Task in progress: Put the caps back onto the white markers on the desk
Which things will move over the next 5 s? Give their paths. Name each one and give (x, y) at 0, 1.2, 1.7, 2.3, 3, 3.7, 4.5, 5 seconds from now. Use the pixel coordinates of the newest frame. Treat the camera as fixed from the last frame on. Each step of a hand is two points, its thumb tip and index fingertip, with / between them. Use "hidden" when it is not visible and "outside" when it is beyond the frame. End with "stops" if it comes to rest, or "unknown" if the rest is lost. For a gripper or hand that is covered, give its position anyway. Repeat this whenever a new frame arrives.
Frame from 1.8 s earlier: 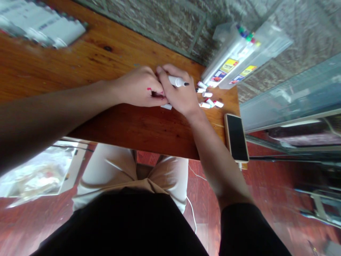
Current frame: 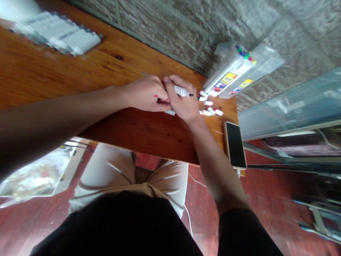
white dual-tip marker: (181, 91) (182, 92) (186, 70) (189, 56) (185, 74) (182, 76) (164, 47) (155, 42)
white marker cap: (170, 112) (170, 112) (170, 112) (170, 112) (170, 112) (170, 112) (170, 112) (168, 100)
left hand: (170, 106)/(160, 109) (171, 105)/(160, 110) (183, 83)/(175, 96) (178, 83)/(171, 96) (181, 78)/(180, 89) (179, 88)/(179, 91) (166, 51)/(170, 56) (159, 46)/(161, 50)
right hand: (163, 77)/(162, 90) (167, 76)/(163, 85) (187, 73)/(192, 46) (182, 60)/(176, 76) (188, 56)/(178, 68) (177, 64)/(172, 77) (175, 75)/(173, 74) (167, 100)/(165, 97)

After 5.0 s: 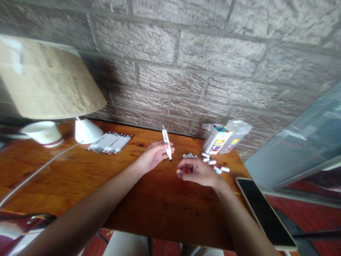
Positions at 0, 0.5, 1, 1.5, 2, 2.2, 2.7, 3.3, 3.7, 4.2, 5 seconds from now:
white dual-tip marker: (167, 143) (163, 139) (169, 144) (171, 147) (169, 145) (174, 156) (175, 155) (192, 155) (209, 154) (205, 151) (213, 148)
white marker cap: (180, 171) (185, 154) (176, 166) (194, 155) (196, 156) (188, 150) (181, 152) (180, 155) (179, 157) (178, 153) (177, 152)
left hand: (169, 145)/(171, 144) (166, 141)/(167, 136) (171, 147)/(172, 145) (173, 148)/(173, 147) (172, 147)/(174, 146) (180, 161)/(184, 156) (180, 160)/(184, 156) (184, 165)/(186, 161) (184, 164)/(184, 156) (182, 159)/(181, 154) (181, 157)/(180, 153)
right hand: (180, 175)/(178, 171) (187, 153)/(186, 147) (173, 164)/(175, 166) (194, 145)/(194, 156) (192, 145)/(193, 155) (190, 146)/(187, 152) (181, 152)/(179, 157) (195, 146)/(191, 150) (211, 138)/(206, 144) (191, 148)/(192, 148) (200, 144)/(200, 145)

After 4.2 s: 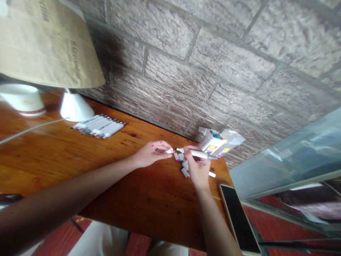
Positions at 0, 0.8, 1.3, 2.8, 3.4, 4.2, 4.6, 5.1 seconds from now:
white dual-tip marker: (198, 154) (206, 152) (198, 153) (205, 152) (192, 152) (200, 162) (195, 163) (185, 161)
left hand: (173, 157)/(173, 152) (173, 155)/(172, 151) (172, 154)/(172, 150) (174, 164)/(174, 157) (174, 161)/(175, 158) (171, 157)/(171, 158) (170, 158)/(170, 161) (175, 164)/(176, 161)
right hand: (184, 149)/(185, 148) (194, 146)/(193, 147) (191, 145)/(189, 148) (202, 144)/(195, 144) (176, 155)/(181, 145) (193, 163)/(193, 157) (195, 165)/(193, 158) (174, 162)/(182, 152)

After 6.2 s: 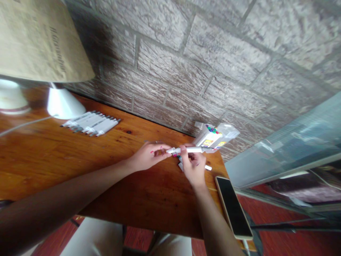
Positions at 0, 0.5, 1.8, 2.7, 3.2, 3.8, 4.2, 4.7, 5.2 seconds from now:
white dual-tip marker: (191, 150) (206, 148) (201, 146) (196, 145) (199, 150) (185, 156) (184, 156) (182, 152) (204, 146)
white marker cap: (170, 151) (172, 149) (171, 153) (170, 148) (172, 153) (171, 147) (172, 149) (171, 148) (180, 138)
left hand: (171, 154)/(173, 152) (172, 153)/(173, 150) (171, 168)/(172, 156) (172, 155)/(174, 153) (172, 161)/(173, 155) (171, 154)/(173, 149) (171, 156)/(173, 151) (171, 155)/(170, 151) (182, 145)/(176, 142)
right hand: (181, 148)/(179, 149) (200, 142)/(195, 144) (196, 142)/(191, 144) (203, 145)/(198, 142) (199, 148)/(198, 147) (175, 157)/(174, 163) (174, 157)/(174, 164) (171, 154)/(169, 149) (203, 139)/(193, 146)

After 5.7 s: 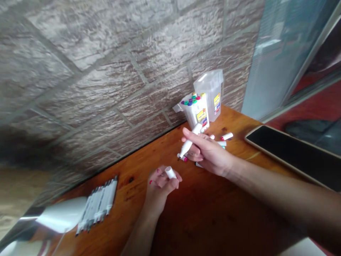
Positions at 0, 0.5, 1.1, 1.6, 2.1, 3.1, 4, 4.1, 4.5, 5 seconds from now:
white dual-tip marker: (191, 139) (195, 141) (188, 138) (190, 142) (190, 141) (194, 138) (204, 129) (206, 126) (199, 133) (188, 145)
white marker cap: (170, 173) (176, 174) (174, 173) (179, 177) (178, 177) (175, 169) (172, 164) (172, 164) (170, 163) (167, 160)
left hand: (179, 177)/(171, 176) (181, 180)/(179, 174) (176, 182)/(178, 176) (179, 187)/(178, 180) (178, 185)/(178, 180) (181, 173)/(176, 168) (175, 167)/(169, 164) (176, 167)/(169, 165) (174, 166)/(169, 164) (169, 162)/(169, 162)
right hand: (185, 129)/(184, 143) (185, 129)/(188, 146) (181, 140)/(187, 148) (185, 145)/(183, 149) (186, 144)/(184, 148) (190, 141)/(185, 143) (187, 134)/(186, 137) (190, 130)/(188, 133) (185, 139)/(185, 143) (176, 149)/(181, 154)

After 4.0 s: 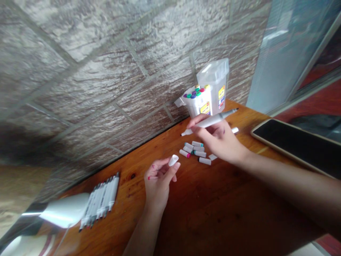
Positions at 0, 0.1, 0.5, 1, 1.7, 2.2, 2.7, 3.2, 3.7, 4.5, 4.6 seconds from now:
white dual-tip marker: (209, 122) (211, 119) (203, 127) (191, 139) (207, 128) (214, 138) (190, 159) (171, 176) (159, 173) (154, 163) (155, 162)
white marker cap: (174, 160) (174, 160) (172, 159) (169, 156) (203, 140) hidden hidden hidden hidden hidden hidden
white marker cap with red end: (235, 130) (235, 130) (235, 130) (235, 130) (235, 130) (235, 130) (235, 130) (235, 130) (235, 130) (201, 131) (195, 135)
left hand: (178, 163)/(171, 160) (178, 163)/(171, 161) (176, 162)/(171, 160) (171, 158)/(171, 158) (177, 163)/(184, 164) (170, 164)/(179, 177) (161, 162)/(183, 160) (163, 170)/(179, 163) (154, 162)/(164, 161) (145, 156)/(155, 154) (144, 156)/(154, 154)
right hand: (190, 128)/(189, 131) (193, 123)/(191, 127) (188, 133)/(188, 137) (179, 144)/(184, 150) (196, 137)/(210, 141) (203, 144)/(216, 149) (177, 169)/(185, 168) (177, 179)/(183, 174) unknown

